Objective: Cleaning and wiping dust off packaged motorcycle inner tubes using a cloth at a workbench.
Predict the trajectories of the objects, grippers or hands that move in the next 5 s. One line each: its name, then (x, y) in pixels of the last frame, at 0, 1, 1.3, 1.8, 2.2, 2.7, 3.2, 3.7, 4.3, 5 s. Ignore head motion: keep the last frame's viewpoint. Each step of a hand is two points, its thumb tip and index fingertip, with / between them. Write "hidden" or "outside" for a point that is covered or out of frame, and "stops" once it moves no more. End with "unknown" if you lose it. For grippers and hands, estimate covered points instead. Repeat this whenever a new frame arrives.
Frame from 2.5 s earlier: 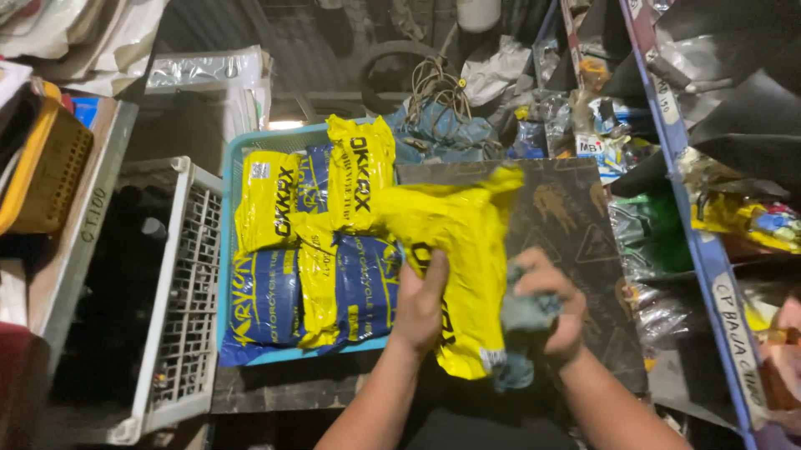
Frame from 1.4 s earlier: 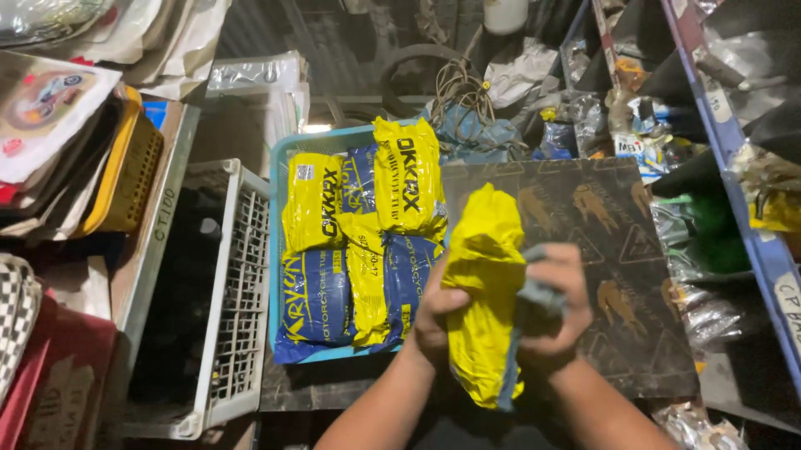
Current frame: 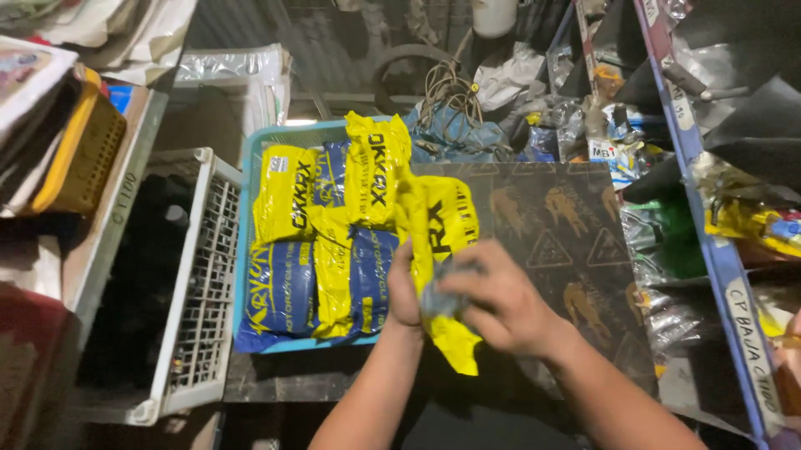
yellow OKKRX inner tube package: (442, 256) (481, 283) (510, 275) (471, 271) (436, 270) (470, 261) (452, 260) (415, 257) (467, 277) (457, 287)
grey-blue wiping cloth: (444, 295) (521, 268) (576, 279) (523, 237) (482, 257) (475, 274) (464, 314) (435, 320) (482, 285) (489, 236)
left hand: (405, 232)/(441, 228) (447, 252)/(478, 242) (463, 252)/(490, 247) (450, 267)/(452, 242) (411, 263)/(426, 235) (444, 245)/(466, 230) (419, 247)/(437, 223) (376, 225)/(415, 228) (476, 267)/(468, 235) (448, 254)/(451, 227)
right hand: (462, 305)/(437, 286) (517, 269)/(511, 254) (574, 300)/(569, 268) (515, 232)/(521, 224) (480, 263)/(488, 246) (468, 273)/(478, 254) (476, 320)/(469, 297) (447, 318)/(431, 305) (480, 276)/(476, 256) (484, 241)/(483, 222)

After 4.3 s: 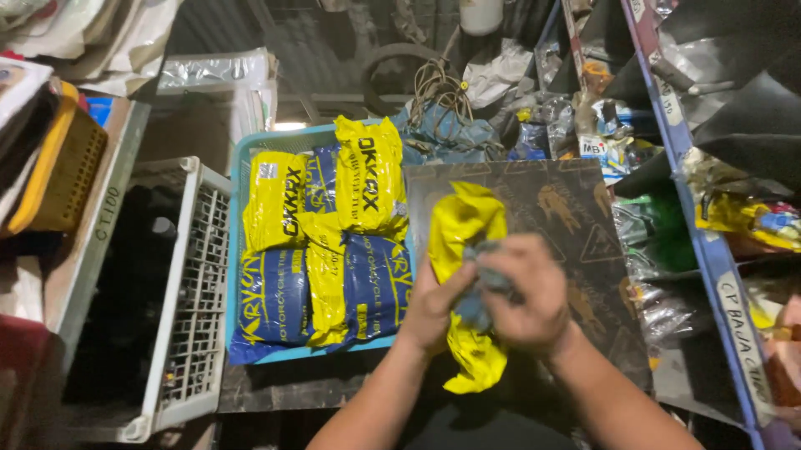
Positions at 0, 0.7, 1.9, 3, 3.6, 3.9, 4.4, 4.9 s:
yellow OKKRX inner tube package: (467, 278) (457, 289) (475, 241) (421, 251) (511, 272) (467, 259) (412, 252) (467, 253)
grey-blue wiping cloth: (483, 288) (488, 236) (540, 308) (421, 274) (552, 246) (525, 294) (439, 314) (522, 313)
left hand: (476, 268)/(466, 235) (447, 256)/(447, 227) (455, 242)/(448, 218) (396, 256)/(411, 234) (484, 270)/(500, 251) (433, 260)/(453, 229) (385, 255)/(394, 227) (434, 226)/(402, 205)
right hand: (480, 279)/(476, 258) (483, 241)/(481, 222) (531, 323)/(529, 311) (413, 285)/(416, 274) (543, 239)/(542, 237) (518, 311)/(507, 285) (427, 313)/(431, 301) (508, 316)/(490, 304)

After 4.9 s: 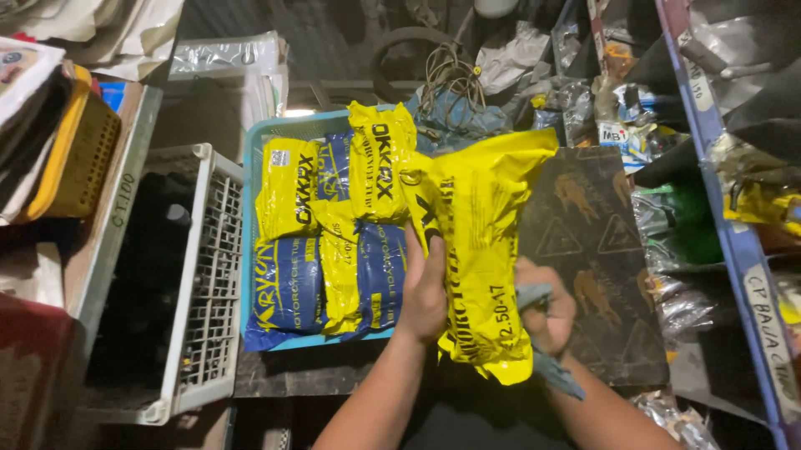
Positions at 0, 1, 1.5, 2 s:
yellow OKKRX inner tube package: (482, 250) (446, 239) (445, 246) (503, 251)
grey-blue wiping cloth: (538, 312) (446, 302) (474, 274) (549, 289)
left hand: (450, 221)/(415, 199) (411, 272)/(431, 240) (412, 268)/(427, 241) (497, 265)/(483, 219)
right hand: (524, 316)/(506, 302) (448, 297)/(431, 287) (471, 269)/(465, 265) (547, 278)/(550, 268)

